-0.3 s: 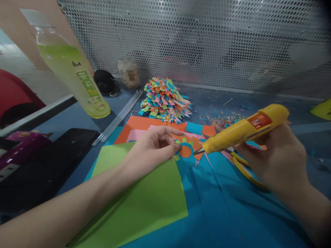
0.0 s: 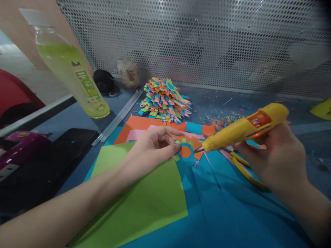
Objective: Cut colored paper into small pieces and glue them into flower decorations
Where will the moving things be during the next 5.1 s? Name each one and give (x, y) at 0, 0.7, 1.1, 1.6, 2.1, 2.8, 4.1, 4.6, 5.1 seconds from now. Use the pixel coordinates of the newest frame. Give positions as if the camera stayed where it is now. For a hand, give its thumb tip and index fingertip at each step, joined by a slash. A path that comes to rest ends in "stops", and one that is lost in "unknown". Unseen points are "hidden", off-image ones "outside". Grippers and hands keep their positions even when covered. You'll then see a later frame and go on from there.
yellow hot glue gun: (250, 127) (249, 127) (248, 126) (248, 127) (246, 129) (245, 128) (245, 129) (247, 129) (243, 130)
left hand: (182, 145)/(185, 137) (181, 148)/(185, 140) (183, 152)/(185, 142) (181, 147)/(184, 139) (182, 143)/(182, 137) (182, 148)/(182, 138) (183, 144)/(180, 135) (183, 144)/(180, 137) (186, 147)/(181, 139)
right hand: (238, 136)/(247, 134) (239, 134)/(250, 137) (242, 134)/(248, 136) (239, 135)/(243, 130) (237, 138)/(241, 128) (237, 136)/(241, 123) (238, 137)/(241, 128) (239, 136)/(242, 125) (238, 136)/(242, 128)

